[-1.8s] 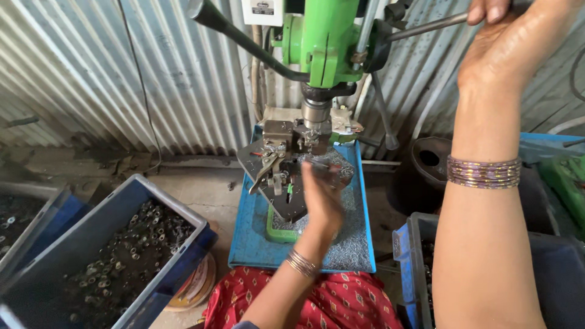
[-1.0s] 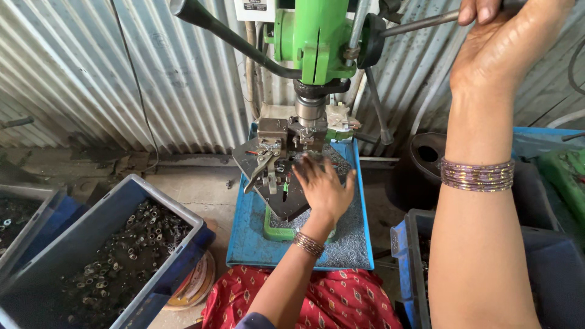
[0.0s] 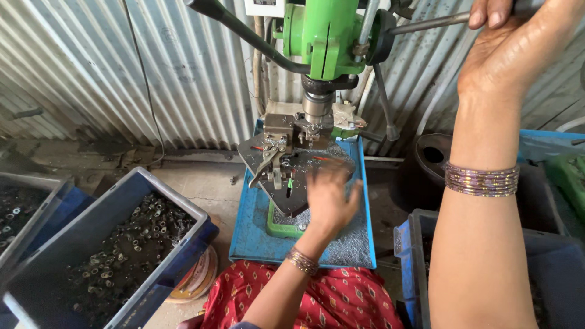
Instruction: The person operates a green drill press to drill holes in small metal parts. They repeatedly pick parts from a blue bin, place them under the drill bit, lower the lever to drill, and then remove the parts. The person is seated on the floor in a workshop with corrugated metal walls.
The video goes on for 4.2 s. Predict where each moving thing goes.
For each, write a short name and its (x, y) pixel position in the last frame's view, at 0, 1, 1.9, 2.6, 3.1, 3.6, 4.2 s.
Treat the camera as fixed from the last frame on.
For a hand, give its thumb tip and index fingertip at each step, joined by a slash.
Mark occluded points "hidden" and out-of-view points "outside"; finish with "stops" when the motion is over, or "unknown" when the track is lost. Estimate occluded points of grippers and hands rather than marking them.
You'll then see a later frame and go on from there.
drill press feed lever: (443, 20) (444, 23) (446, 23) (449, 23) (434, 41) (434, 52) (433, 55)
metal toggle clamp: (271, 162) (271, 162) (271, 162) (274, 151) (287, 151) stops
small metal part: hidden (304, 159) (310, 147) (311, 136) hidden hidden hidden
left hand: (355, 183)/(340, 164) (329, 171)/(329, 160) (302, 149)/(303, 146) (264, 127)/(249, 116) (280, 118)/(269, 110) (277, 115)/(269, 109) (273, 115)/(269, 109)
right hand: outside/(511, 27) outside/(507, 36) outside/(510, 33) outside/(499, 35) (489, 36)/(470, 74) (480, 57)/(463, 92) (479, 66)/(459, 98)

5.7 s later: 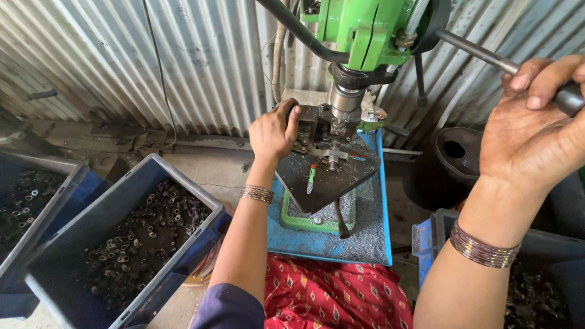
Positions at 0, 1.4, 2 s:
right hand: (541, 89)/(513, 117) (533, 99)/(507, 123) (530, 102)/(506, 124)

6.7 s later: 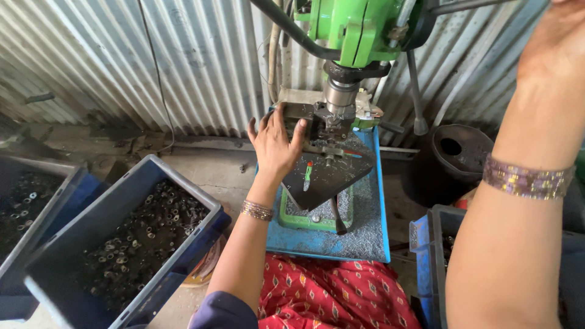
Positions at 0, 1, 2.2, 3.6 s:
drill press feed lever: (480, 3) (488, 47) (485, 55) (480, 62)
right hand: outside/(579, 3) (549, 70)/(526, 91) (547, 81)/(527, 100) (542, 95)/(527, 112)

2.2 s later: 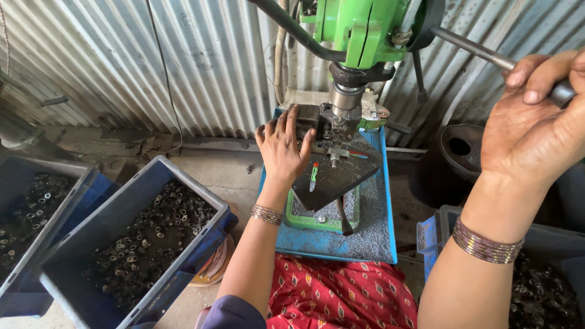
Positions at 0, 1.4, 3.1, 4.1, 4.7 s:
metal toggle clamp: (317, 149) (316, 150) (296, 154) stops
left hand: (312, 130)/(293, 104) (311, 131)/(292, 106) (315, 143)/(326, 136) (279, 237)/(283, 229) (183, 270)/(162, 268)
right hand: (552, 80)/(532, 99) (547, 95)/(532, 111) unknown

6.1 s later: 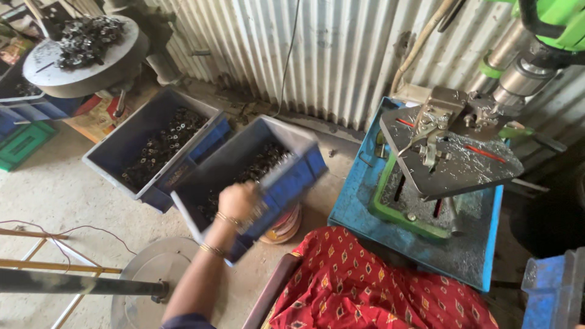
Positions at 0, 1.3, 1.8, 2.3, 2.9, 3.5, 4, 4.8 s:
left hand: (260, 190)/(252, 191) (252, 222)/(242, 181) (244, 215)/(236, 187) (241, 218)/(236, 191) (242, 220)/(233, 197) (245, 227)/(231, 193) (247, 229)/(229, 200) (239, 188)/(230, 182)

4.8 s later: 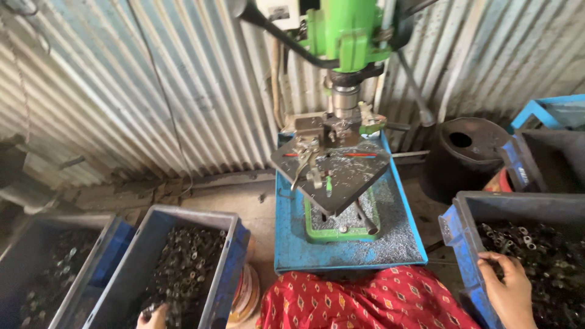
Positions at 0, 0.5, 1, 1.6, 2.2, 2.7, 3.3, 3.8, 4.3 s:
handful of small metal parts: (153, 311) (171, 300) (186, 279) (353, 203) (345, 155) stops
left hand: (173, 284)/(159, 284) (156, 285)/(166, 280) (169, 271)/(177, 266) (342, 190)/(353, 192) (338, 153)/(344, 142) (350, 153)/(359, 150) (363, 190)/(357, 175) (212, 274)/(185, 256) (197, 289)/(189, 259)
right hand: (482, 263)/(485, 257) (487, 257)/(489, 253) (487, 261)/(489, 255) (493, 259)/(497, 252) (494, 259)/(498, 250) (494, 257)/(499, 247) (492, 250)/(495, 245) unknown

